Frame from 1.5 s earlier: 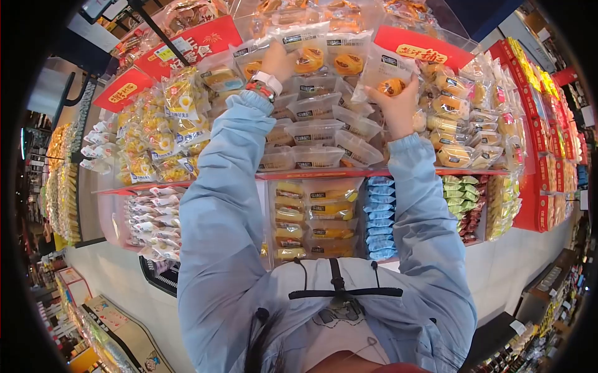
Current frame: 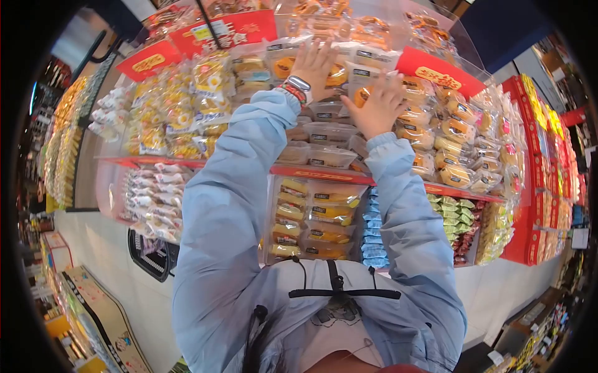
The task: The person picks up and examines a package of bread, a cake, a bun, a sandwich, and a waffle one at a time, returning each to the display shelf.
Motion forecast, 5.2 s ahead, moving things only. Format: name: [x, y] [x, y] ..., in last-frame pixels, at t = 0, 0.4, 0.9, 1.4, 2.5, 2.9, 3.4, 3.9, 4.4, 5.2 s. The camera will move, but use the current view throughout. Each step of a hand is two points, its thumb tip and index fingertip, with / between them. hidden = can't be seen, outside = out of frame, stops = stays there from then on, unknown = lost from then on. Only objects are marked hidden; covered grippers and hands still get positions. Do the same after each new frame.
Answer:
milk cake in clear and blue packet: [235, 152] [235, 152] [235, 152] [244, 147] [128, 265] [129, 274] [133, 273] [138, 269] [137, 270] [219, 134]
left hand: [336, 89]/[338, 49] [277, 195]/[262, 150] [234, 274]/[211, 254] [158, 240]/[149, 222] [142, 282]/[128, 247] [141, 287]/[134, 262] [146, 286]/[138, 265] [137, 287]/[130, 271] [136, 287]/[125, 267] [194, 171]/[192, 159]
right hand: [346, 95]/[386, 68] [338, 106]/[357, 72] [314, 110]/[324, 79] [253, 140]/[255, 133] [121, 256]/[110, 241] [113, 256]/[115, 245] [120, 254]/[120, 246] [140, 241]/[137, 229] [135, 243]/[136, 231] [232, 144]/[224, 105]

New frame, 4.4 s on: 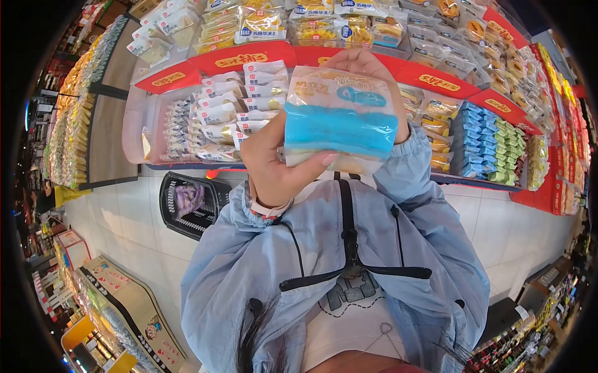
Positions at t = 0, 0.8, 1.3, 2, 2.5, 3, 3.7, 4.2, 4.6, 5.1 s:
milk cake in clear and blue packet: [340, 119] [390, 17] [387, 37] [391, 42] stops
waffle in clear packet with white and blue label: outside outside outside outside outside [410, 5] [363, 15] [328, 73] [332, 72] [323, 91]
left hand: [331, 155]/[313, 113] [362, 41]/[368, 27] [347, 33]/[356, 24] [370, 31]/[371, 9] [373, 36]/[369, 8] outside [310, 4]/[337, 17] [274, 58]/[278, 33] [287, 86]/[278, 32] [307, 109]/[305, 60]
right hand: [344, 73]/[334, 62] [402, 28]/outside [393, 48]/[380, 22] outside outside [433, 16]/[422, 13] [404, 17]/[389, 15] [384, 56]/[362, 59] [375, 75]/[360, 77] [376, 93]/[358, 66]

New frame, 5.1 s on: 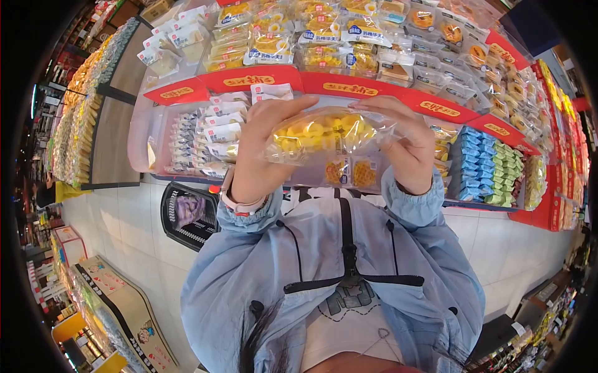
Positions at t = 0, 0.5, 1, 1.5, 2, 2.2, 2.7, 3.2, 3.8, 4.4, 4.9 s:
waffle in clear packet with white and blue label: [327, 135] [308, 138] [297, 178] [299, 179] [311, 137] [327, 120] [304, 164] [308, 174] [308, 161] [307, 163] [308, 149]
left hand: [312, 148]/[312, 102] [279, 134]/[295, 112] [294, 126]/[292, 145] [298, 128]/[292, 144] [281, 90]/[286, 107] [291, 84]/[300, 99] [277, 108]/[302, 127] [295, 130]/[303, 136] [296, 118]/[302, 126] [297, 116]/[301, 127] [293, 115]/[299, 116]
right hand: [376, 138]/[361, 112] [337, 189]/[351, 185] [311, 214]/[309, 211] [309, 213]/[311, 209] [315, 162]/[321, 126] [338, 127]/[339, 108] [313, 198]/[326, 169] [310, 207]/[326, 182] [310, 193]/[322, 173] [308, 193]/[325, 175] [319, 177]/[324, 153]

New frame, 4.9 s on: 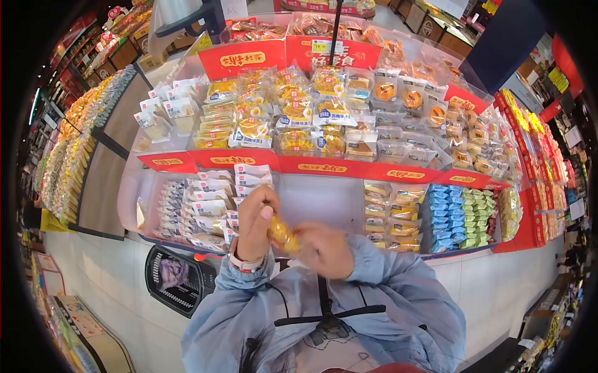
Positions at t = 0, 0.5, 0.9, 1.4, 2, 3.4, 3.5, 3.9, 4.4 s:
waffle in clear packet with white and blue label: [283, 235] [386, 97] [361, 107] [335, 116] [337, 114] [308, 130] [297, 149] [289, 191] [286, 208]
left hand: [271, 210]/[276, 208] [309, 187]/[307, 172] [326, 115]/[331, 97] [312, 101]/[335, 79] [329, 127]/[336, 101] [291, 114]/[311, 104] [271, 129]/[302, 115] [256, 162]/[290, 144] [246, 185]/[287, 158]
right hand: [293, 255]/[296, 237] [400, 94]/[399, 95] [375, 97]/[373, 97] [351, 108]/[348, 109] [348, 107]/[348, 109] [329, 170]/[321, 156] [319, 196]/[308, 183] [301, 241]/[300, 231] [301, 253]/[302, 250]

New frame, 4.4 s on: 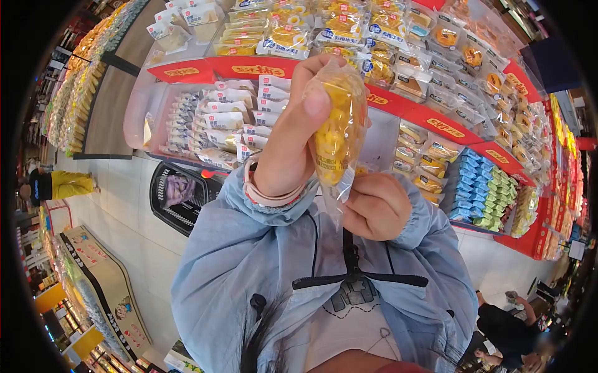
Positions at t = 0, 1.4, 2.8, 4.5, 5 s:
waffle in clear packet with white and blue label: [337, 129] [365, 110] [361, 121] stops
left hand: [288, 83]/[348, 62] [362, 79]/[353, 68] [357, 87]/[350, 73] [359, 94]/[352, 75] [359, 94]/[351, 76]
right hand: [339, 193]/[345, 191] [368, 152]/[379, 141] [362, 159]/[374, 156] [358, 164]/[373, 158] [359, 164]/[372, 160]

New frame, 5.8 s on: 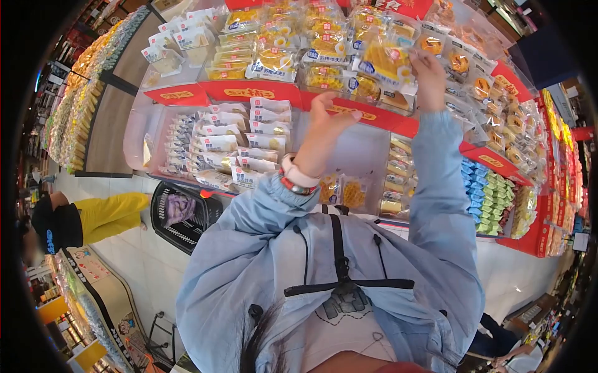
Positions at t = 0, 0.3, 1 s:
waffle in clear packet with white and blue label: [385, 62] [372, 55] [371, 55]
left hand: [353, 112]/[335, 95] [360, 119]/[340, 99] [369, 69]/[367, 44]
right hand: [410, 57]/[409, 51] [388, 46]/[386, 42] [377, 43]/[385, 27]

